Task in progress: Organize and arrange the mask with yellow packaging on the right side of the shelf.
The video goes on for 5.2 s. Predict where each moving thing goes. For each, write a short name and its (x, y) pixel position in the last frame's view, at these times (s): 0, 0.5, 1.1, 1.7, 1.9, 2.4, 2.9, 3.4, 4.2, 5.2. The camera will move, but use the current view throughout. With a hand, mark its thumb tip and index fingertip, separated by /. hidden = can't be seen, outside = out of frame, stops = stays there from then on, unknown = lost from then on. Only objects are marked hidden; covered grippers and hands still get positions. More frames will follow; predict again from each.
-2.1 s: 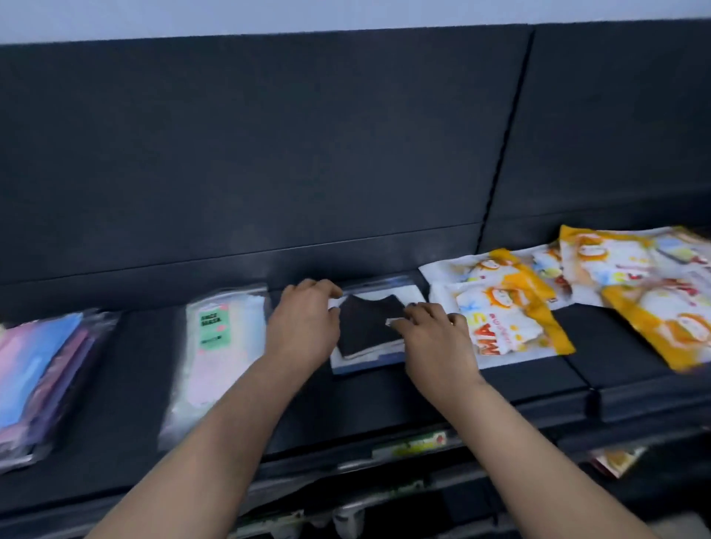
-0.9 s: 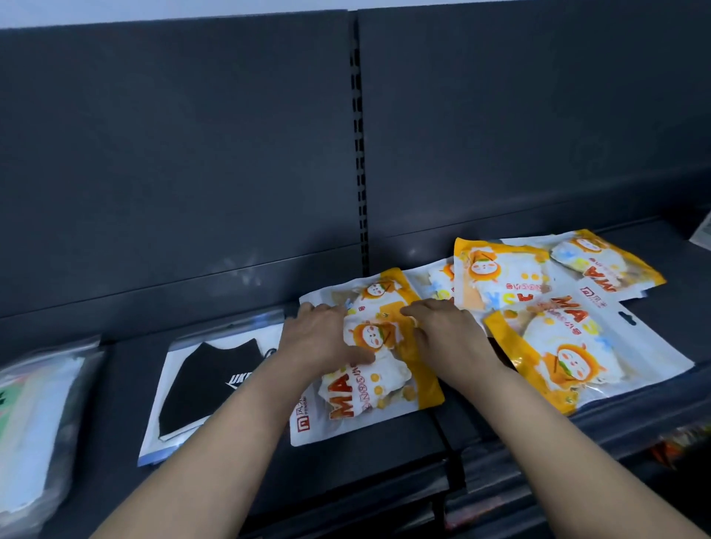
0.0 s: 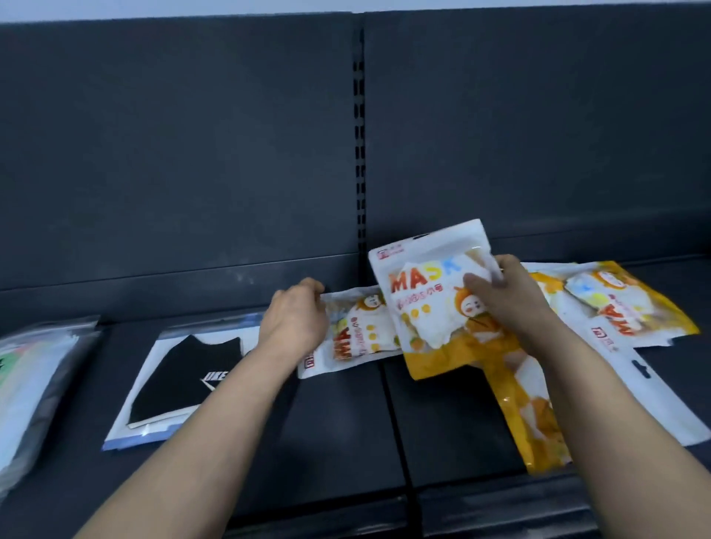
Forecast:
yellow and white mask pack: (439, 298) (493, 287) (448, 310) (366, 319) (368, 318) (356, 322) stops
yellow and white mask pack: (350, 331) (358, 339) (374, 349) (396, 368) stops
yellow and white mask pack: (431, 312) (431, 312) (431, 312) (431, 312) (431, 312) (464, 306) (494, 327) (496, 315) (478, 353) (478, 353)
yellow and white mask pack: (547, 287) (547, 287) (547, 287) (547, 287) (547, 287) (547, 287) (547, 287) (619, 305) (565, 304) (466, 302)
left hand: (314, 296)/(319, 284) (417, 329)/(398, 319) (364, 334)/(356, 302) (394, 342)/(391, 320) (386, 345)/(389, 321) (472, 337)/(472, 312) (546, 330)/(518, 322) (505, 340)/(513, 318) (570, 262)/(577, 262) (471, 296)/(419, 263)
right hand: (465, 273)/(479, 263) (525, 258)/(537, 250) (485, 278)/(487, 268) (468, 342)/(462, 315) (470, 372)/(472, 330) (552, 352)/(553, 318) (614, 318)/(605, 290) (621, 327)/(599, 318) (680, 280)/(666, 250) (602, 319)/(588, 326)

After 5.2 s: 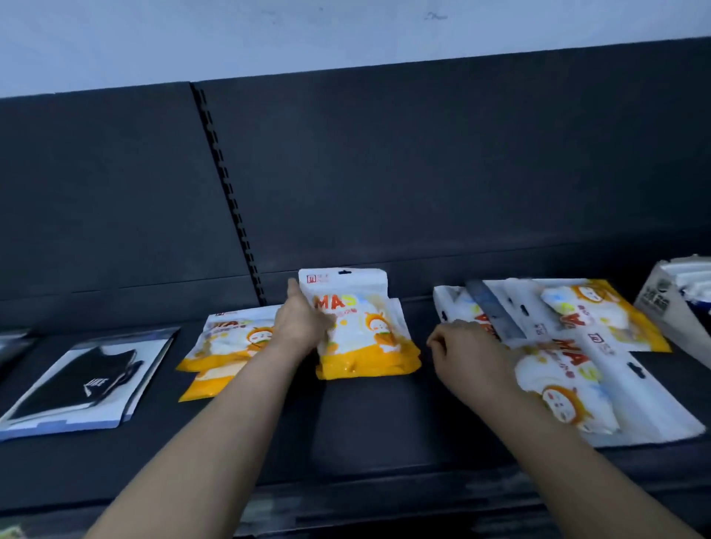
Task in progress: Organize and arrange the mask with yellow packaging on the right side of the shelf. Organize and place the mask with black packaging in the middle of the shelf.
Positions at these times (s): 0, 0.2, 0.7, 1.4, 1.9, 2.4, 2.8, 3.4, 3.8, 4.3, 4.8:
yellow and white mask pack: (353, 322) (363, 330) (343, 338) stops
yellow and white mask pack: (583, 389) (583, 389) (556, 398) (499, 324) (478, 289) (497, 303) (406, 267) (237, 307) (260, 333) (276, 332) (276, 332)
yellow and white mask pack: (589, 311) (589, 311) (589, 311) (558, 319) (528, 333) (503, 380) (458, 322) (392, 330) (398, 323) (381, 325) (386, 327)
black mask pack: (494, 309) (494, 309) (494, 309) (494, 309) (494, 309) (494, 309) (494, 309) (494, 309) (494, 309) (494, 309) (518, 328)
left hand: (333, 316)/(295, 284) (376, 327)/(369, 305) (473, 342)/(457, 335) (476, 290)/(459, 314) (451, 270)/(442, 294) (466, 285)/(460, 306) (368, 267)/(364, 288) (198, 285)/(177, 294) (247, 321)/(251, 312) (410, 296)/(422, 290) (524, 316)/(495, 305)
right hand: (437, 338)/(432, 346) (433, 344)/(425, 331) (567, 376)/(537, 345) (610, 356)/(590, 308) (579, 338)/(572, 325) (562, 376)/(577, 322) (531, 297)/(546, 270) (342, 317)/(344, 308) (323, 323)/(326, 324) (498, 341)/(483, 309) (602, 356)/(567, 327)

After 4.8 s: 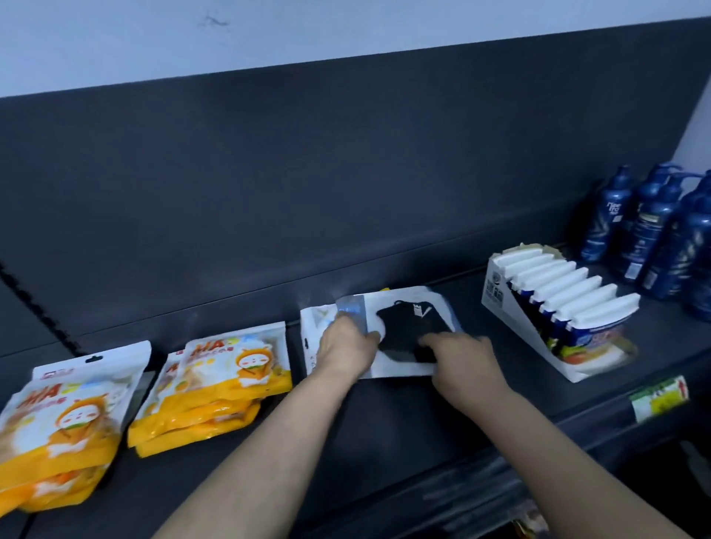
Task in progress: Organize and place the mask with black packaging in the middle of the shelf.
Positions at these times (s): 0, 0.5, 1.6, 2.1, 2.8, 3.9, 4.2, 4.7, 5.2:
black mask pack: (402, 330) (402, 353) (437, 278) (422, 283) (415, 289) (10, 480) outside outside outside
black mask pack: hidden hidden (412, 351) (379, 356) (364, 340) outside outside outside outside
left hand: (374, 332)/(351, 324) (379, 367)/(350, 335) (367, 327)/(344, 309) (334, 348)/(327, 326) (359, 339)/(356, 343) outside outside outside outside
right hand: (445, 361)/(417, 335) (414, 367)/(417, 308) (488, 269)/(504, 264) (479, 285)/(487, 283) (465, 288)/(476, 289) outside outside outside outside

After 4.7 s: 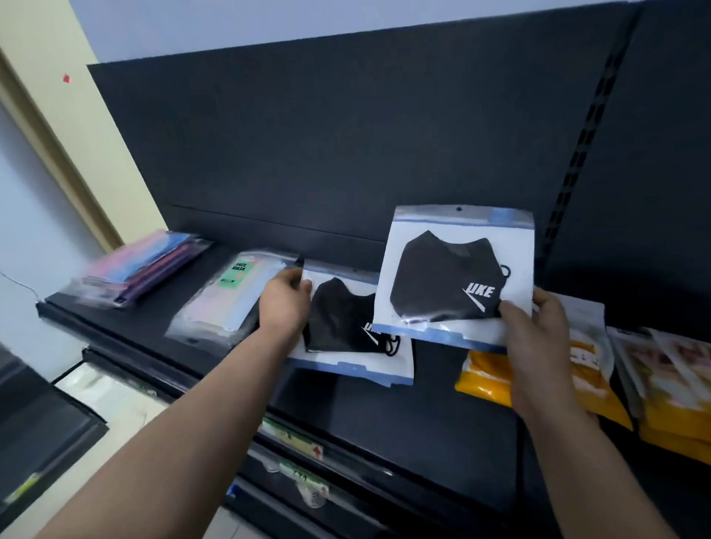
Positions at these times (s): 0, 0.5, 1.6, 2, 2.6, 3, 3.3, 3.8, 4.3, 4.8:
yellow and white mask pack: (567, 350) (567, 350) (567, 350) (567, 350) (567, 350) (567, 350) (567, 350) (567, 350) (567, 350) (603, 373)
yellow and white mask pack: (678, 383) (678, 383) outside outside outside outside outside hidden hidden hidden
black mask pack: (453, 278) (383, 314) (349, 319) stops
black mask pack: (350, 325) (349, 354) hidden hidden hidden hidden hidden hidden hidden hidden
left hand: (305, 282)/(300, 272) (316, 269)/(326, 261) outside outside outside outside outside outside (709, 358)/(666, 316) (573, 339)/(530, 314)
right hand: (505, 300)/(517, 281) (412, 311)/(417, 281) outside outside outside outside outside outside outside (661, 397)/(667, 366)

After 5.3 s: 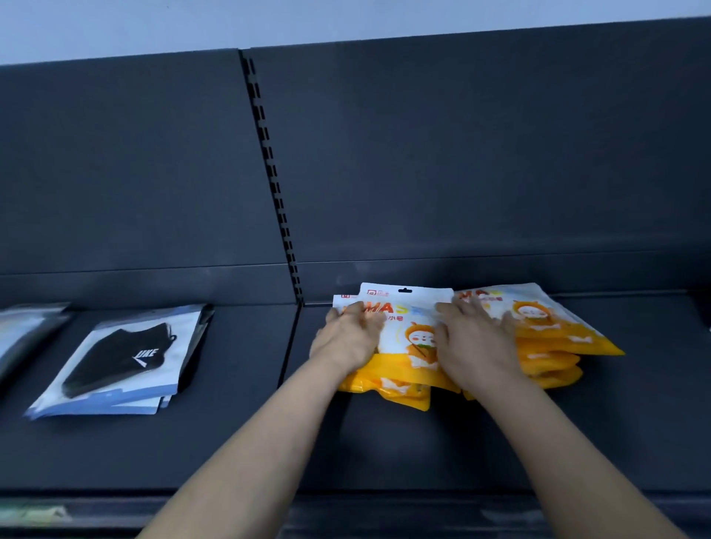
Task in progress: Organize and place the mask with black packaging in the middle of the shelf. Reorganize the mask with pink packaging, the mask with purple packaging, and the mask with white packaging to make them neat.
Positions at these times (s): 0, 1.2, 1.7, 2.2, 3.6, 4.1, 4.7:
yellow and white mask pack: (402, 337) (191, 332) (191, 332) hidden hidden hidden hidden
stack of black mask packs: (117, 407) (147, 403) (169, 413) (59, 385) hidden hidden hidden
black mask pack: (120, 359) (208, 351) (240, 354) (234, 341) stops
stack of white face mask packs: (22, 333) (22, 333) (22, 333) (28, 371) (64, 369) stops
left hand: (380, 309)/(359, 298) (144, 344)/(143, 325) (45, 339)/(58, 316) outside outside outside outside
right hand: (438, 320)/(438, 298) (160, 359)/(179, 344) (109, 362)/(113, 342) outside outside outside outside

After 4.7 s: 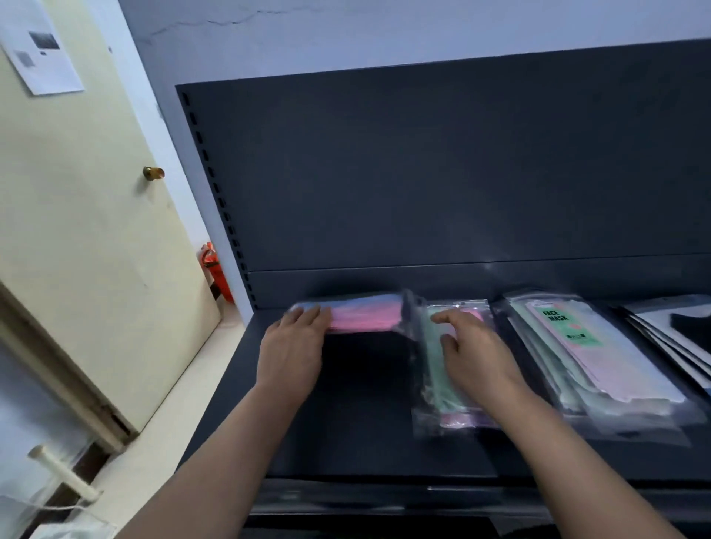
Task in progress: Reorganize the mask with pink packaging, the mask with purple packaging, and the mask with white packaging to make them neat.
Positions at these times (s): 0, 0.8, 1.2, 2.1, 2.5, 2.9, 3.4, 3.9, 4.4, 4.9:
pink and blue mask pack: (355, 315) (328, 329) (325, 339) (327, 374) (344, 342) (319, 320) (319, 320) (319, 320) hidden hidden
pink and green mask pack: (453, 365) (473, 351) (468, 352) (466, 346) (459, 335) (409, 315) (339, 342) (342, 341) (338, 337) (345, 340)
purple and pink mask pack: hidden (448, 393) (448, 393) (448, 393) (448, 393) (448, 393) (448, 393) (474, 368) (481, 302) (539, 285)
purple and pink mask pack: hidden hidden hidden hidden hidden hidden hidden hidden (463, 367) (484, 365)
left hand: (309, 335)/(333, 308) (346, 358)/(345, 337) (342, 346)/(331, 341) (328, 376)/(348, 366) (357, 352)/(357, 330) (265, 309)/(259, 285) (320, 384)/(332, 343) (311, 367)/(325, 347) (387, 361)/(398, 346) (507, 397)/(494, 379)
right hand: (448, 335)/(435, 314) (440, 362)/(447, 335) (437, 365)/(450, 340) (446, 353)/(450, 336) (478, 346)/(462, 319) (422, 351)/(395, 319) (346, 371)/(328, 343) (410, 366)/(429, 333) (503, 332)/(498, 310) (574, 326)/(565, 289)

